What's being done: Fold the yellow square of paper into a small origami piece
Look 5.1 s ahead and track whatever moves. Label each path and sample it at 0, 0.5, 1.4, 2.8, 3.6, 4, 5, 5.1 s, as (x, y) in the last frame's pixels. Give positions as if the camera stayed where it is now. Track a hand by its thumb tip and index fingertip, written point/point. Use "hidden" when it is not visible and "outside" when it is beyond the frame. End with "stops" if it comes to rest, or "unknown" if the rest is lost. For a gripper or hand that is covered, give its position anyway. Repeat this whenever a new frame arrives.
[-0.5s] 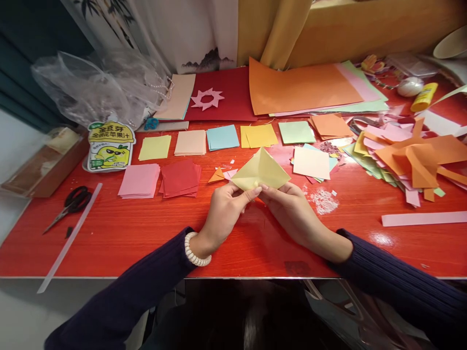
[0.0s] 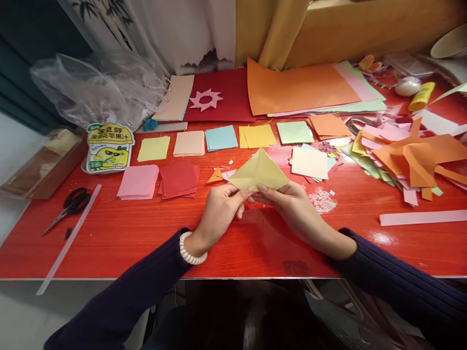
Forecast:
pale yellow origami paper: (259, 171) (230, 161) (262, 209) (253, 200) (253, 199) (254, 199) (254, 214) (254, 212)
left hand: (256, 188)/(254, 199) (222, 171)/(223, 182) (239, 230)/(258, 222) (235, 221)/(252, 219) (242, 225)/(255, 219) (242, 224)/(253, 219) (227, 220)/(240, 220) (229, 223)/(242, 219)
right hand: (261, 188)/(250, 182) (298, 164)/(289, 158) (268, 208)/(253, 184) (263, 209)/(259, 207) (264, 209)/(263, 208) (266, 208)/(265, 201) (313, 190)/(303, 193) (297, 204)/(288, 204)

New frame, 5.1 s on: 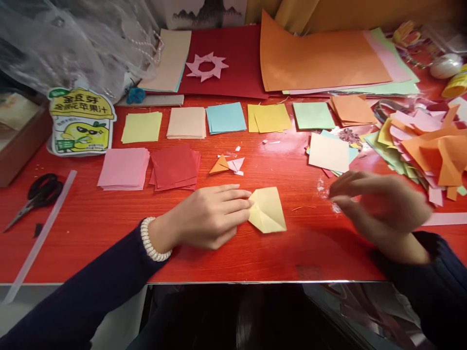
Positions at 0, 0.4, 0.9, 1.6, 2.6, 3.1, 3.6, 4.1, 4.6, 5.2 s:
pale yellow origami paper: (266, 210) (260, 202) (258, 200) (255, 199) (258, 200) (255, 209) (257, 209) (255, 205) stops
left hand: (236, 221)/(251, 217) (235, 213)/(247, 208) (236, 220)/(252, 215) (242, 224)/(256, 220) (241, 228)/(257, 225) (232, 210)/(235, 207) (235, 215)/(248, 208) (236, 218)/(252, 213) (239, 225)/(257, 220) (241, 225)/(255, 218)
right hand: (322, 203)/(313, 204) (288, 223)/(268, 219) (269, 207)/(263, 210) (266, 205)/(263, 206) (282, 195)/(276, 194) (280, 231)/(267, 222) (282, 230)/(274, 229) (269, 212)/(263, 214) (264, 209)/(265, 212) (277, 232)/(264, 218)

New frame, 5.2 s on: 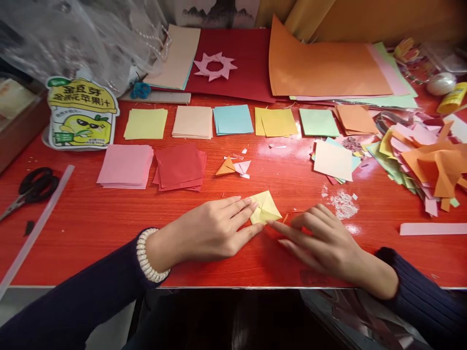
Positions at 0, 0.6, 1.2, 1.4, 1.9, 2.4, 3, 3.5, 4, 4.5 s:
pale yellow origami paper: (264, 208) (267, 208) (262, 210) (263, 208) (263, 208) (266, 202) (265, 205) (266, 207) (274, 214) (274, 213)
left hand: (248, 229)/(262, 222) (242, 226)/(260, 222) (247, 224)/(270, 220) (248, 223)/(262, 219) (251, 223)/(261, 215) (258, 202)/(268, 199) (260, 198)/(254, 204) (261, 203)/(263, 197) (271, 208)/(273, 198) (269, 206)/(270, 210)
right hand: (283, 237)/(271, 222) (297, 226)/(293, 223) (283, 224)/(272, 214) (279, 217)/(271, 205) (279, 225)/(272, 215) (281, 209)/(274, 209) (276, 204)/(274, 198) (269, 211)/(272, 205) (278, 209)/(275, 212) (276, 208)/(272, 211)

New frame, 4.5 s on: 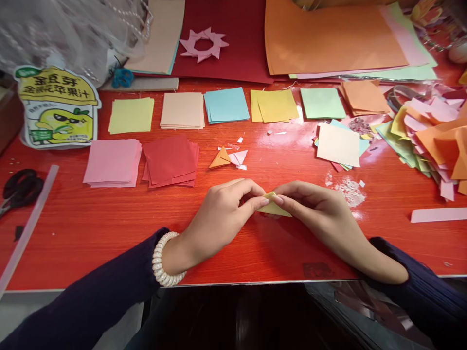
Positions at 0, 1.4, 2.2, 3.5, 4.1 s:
left hand: (268, 199)/(269, 203) (280, 216)/(266, 231) (266, 208)/(260, 224) (271, 200)/(268, 196) (270, 199)/(265, 191)
right hand: (276, 201)/(271, 204) (276, 202)/(279, 206) (280, 208)/(291, 225) (280, 204)/(274, 202) (278, 202)/(274, 204)

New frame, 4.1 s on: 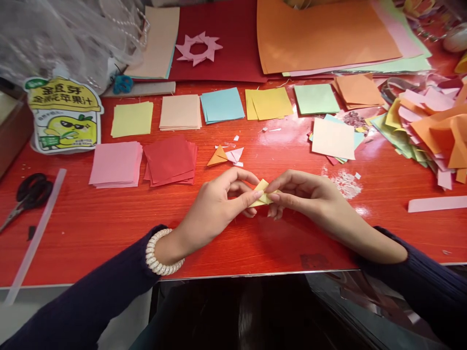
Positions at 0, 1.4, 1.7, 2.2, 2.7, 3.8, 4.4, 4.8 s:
pale yellow origami paper: (261, 193) (262, 195) (262, 195) (262, 200) (261, 195) (267, 204) (256, 195) (260, 200)
left hand: (264, 192)/(260, 185) (266, 195)/(264, 208) (266, 196)/(263, 209) (269, 202)/(265, 193) (266, 197)/(265, 181) (264, 213)/(288, 186) (262, 207)/(263, 194) (269, 214)/(259, 200)
right hand: (271, 195)/(268, 197) (269, 195)/(266, 189) (272, 196)/(274, 207) (271, 198)/(275, 208) (267, 203)/(263, 206) (270, 207)/(264, 217) (274, 203)/(267, 197) (274, 203)/(273, 204)

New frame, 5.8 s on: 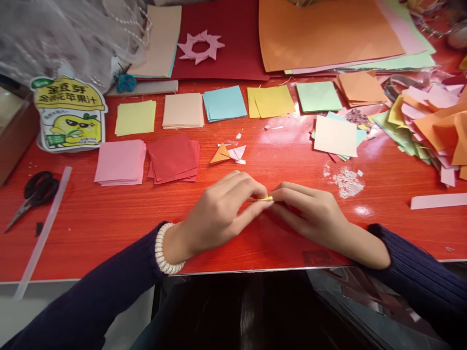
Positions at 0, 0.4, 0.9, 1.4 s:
pale yellow origami paper: (264, 199) (266, 206) (264, 195) (269, 186)
left hand: (269, 206)/(266, 205) (270, 212)/(262, 216) (265, 190)/(263, 185) (260, 186)/(263, 177)
right hand: (271, 207)/(268, 211) (270, 214)/(277, 225) (273, 202)/(266, 190) (278, 185)/(275, 193)

